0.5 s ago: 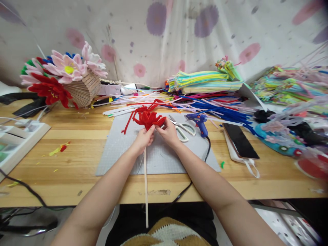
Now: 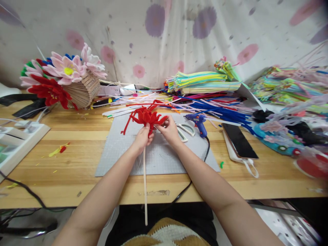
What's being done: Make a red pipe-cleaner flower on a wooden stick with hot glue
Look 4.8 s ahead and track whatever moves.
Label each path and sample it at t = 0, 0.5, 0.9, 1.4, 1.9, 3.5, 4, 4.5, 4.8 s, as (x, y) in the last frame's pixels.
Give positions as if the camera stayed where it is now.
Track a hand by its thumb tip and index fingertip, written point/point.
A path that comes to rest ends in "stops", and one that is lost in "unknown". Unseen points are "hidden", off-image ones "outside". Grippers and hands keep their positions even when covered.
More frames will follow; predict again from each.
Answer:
red pipe-cleaner flower on a wooden stick: (148, 120) (147, 120) (148, 119) (149, 118) (150, 118) (148, 119) (141, 117) (154, 119) (156, 117)
left hand: (127, 120)/(130, 129) (126, 121)/(128, 126) (125, 120)/(127, 122) (127, 118)/(128, 121) (129, 119)/(130, 124) (131, 119)/(129, 121) (119, 115)/(121, 124) (134, 120)/(129, 131) (136, 121)/(131, 128)
right hand: (131, 123)/(136, 119) (130, 123)/(128, 127) (130, 123)/(128, 125) (131, 121)/(130, 124) (134, 122)/(132, 124) (133, 125)/(131, 126) (140, 127)/(138, 130) (133, 120)/(136, 116) (136, 118)/(137, 114)

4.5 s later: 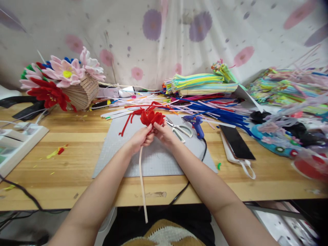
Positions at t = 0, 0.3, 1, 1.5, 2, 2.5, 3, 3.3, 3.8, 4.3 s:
red pipe-cleaner flower on a wooden stick: (151, 120) (152, 119) (155, 119) (151, 123) (147, 129) (146, 125) (146, 126) (143, 126) (143, 126) (146, 127)
left hand: (131, 122)/(126, 133) (133, 123)/(128, 129) (130, 123)/(127, 123) (125, 129)/(120, 127) (120, 133)/(119, 130) (119, 130)/(117, 127) (118, 133)/(115, 130) (115, 131)/(112, 129) (116, 132)/(114, 131) (119, 133)/(117, 133)
right hand: (130, 122)/(133, 118) (132, 120)/(134, 116) (133, 126)/(135, 114) (128, 134)/(127, 125) (128, 139)/(124, 136) (122, 142)/(121, 125) (125, 137)/(130, 123) (124, 142)/(126, 121) (125, 140)/(126, 125) (123, 141)/(127, 127)

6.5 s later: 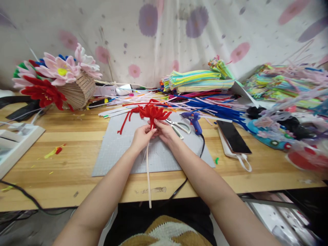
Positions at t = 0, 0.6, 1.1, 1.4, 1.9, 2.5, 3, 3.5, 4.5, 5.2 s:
red pipe-cleaner flower on a wooden stick: (152, 116) (151, 115) (148, 116) (136, 120) (124, 118) (113, 118) (120, 120) (128, 121) stops
red pipe-cleaner petal: hidden hidden hidden hidden (142, 113) (142, 113) (143, 118) (142, 124) stops
blue hot glue gun: (193, 119) (193, 119) (193, 119) (193, 119) (193, 119) (193, 119) (193, 119) (193, 119) (194, 119) (170, 125)
left hand: (134, 128)/(134, 127) (133, 127)/(132, 126) (121, 120)/(125, 126) (115, 118)/(123, 122) (101, 115)/(106, 119) (93, 115)/(95, 120) (107, 121)/(106, 121) (118, 123)/(114, 124) stops
right hand: (129, 117)/(129, 119) (126, 122)/(125, 122) (124, 123)/(124, 127) (120, 128)/(120, 134) (134, 120)/(133, 124) (123, 117)/(127, 117) (126, 110)/(127, 113) (125, 119)/(126, 121) (166, 124)/(174, 125) (142, 130)/(142, 131)

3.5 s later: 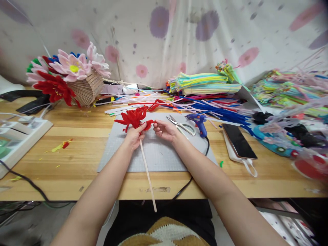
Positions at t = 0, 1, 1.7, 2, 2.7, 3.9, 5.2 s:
blue hot glue gun: (199, 122) (200, 122) (176, 127) stops
right hand: (131, 119)/(132, 120) (171, 126)/(179, 127) (148, 130)/(147, 131) stops

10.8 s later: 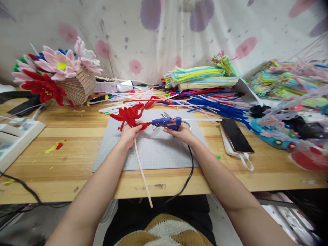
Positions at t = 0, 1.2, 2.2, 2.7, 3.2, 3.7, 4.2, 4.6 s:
red pipe-cleaner flower on a wooden stick: (129, 119) (127, 119) (126, 118) (128, 117) (133, 115) (137, 115) (141, 115) (140, 115)
red pipe-cleaner petal: (145, 126) (143, 125) (140, 120) (141, 119) (172, 105) (167, 106) (161, 114) (162, 114)
blue hot glue gun: (169, 123) (175, 120) (187, 113) stops
left hand: (120, 124)/(114, 123) (119, 124)/(113, 122) (115, 122)/(112, 121) (116, 121)/(115, 120) (109, 115)/(117, 118) (113, 117)/(117, 120) (117, 119)/(121, 120) (119, 118)/(120, 126)
right hand: (140, 128)/(142, 127) (146, 124)/(148, 124) (157, 126)/(164, 129) (116, 122)/(117, 119) (149, 102)/(154, 101) (145, 107)/(144, 107) (140, 114)/(141, 112) (141, 115)/(142, 112)

